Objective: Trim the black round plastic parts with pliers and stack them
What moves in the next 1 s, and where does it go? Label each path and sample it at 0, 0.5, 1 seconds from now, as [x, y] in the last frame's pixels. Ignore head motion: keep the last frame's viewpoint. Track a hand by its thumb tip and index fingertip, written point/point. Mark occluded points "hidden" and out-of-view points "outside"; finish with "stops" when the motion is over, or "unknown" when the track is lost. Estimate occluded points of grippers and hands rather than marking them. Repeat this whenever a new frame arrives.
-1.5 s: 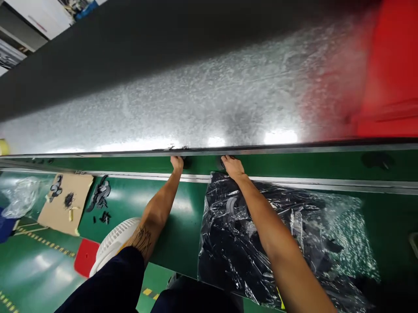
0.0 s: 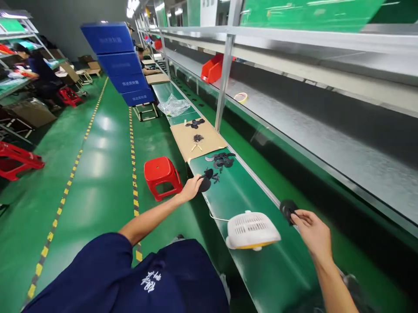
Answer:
black round plastic parts: [204, 183] [174, 182] [212, 147]
black round plastic parts: [289, 211] [201, 174] [222, 145]
left hand: [202, 178]/[201, 182] [170, 178]/[172, 181] [210, 145]/[210, 148]
right hand: [286, 212]/[291, 212] [201, 171]/[203, 174] [222, 147]/[222, 147]

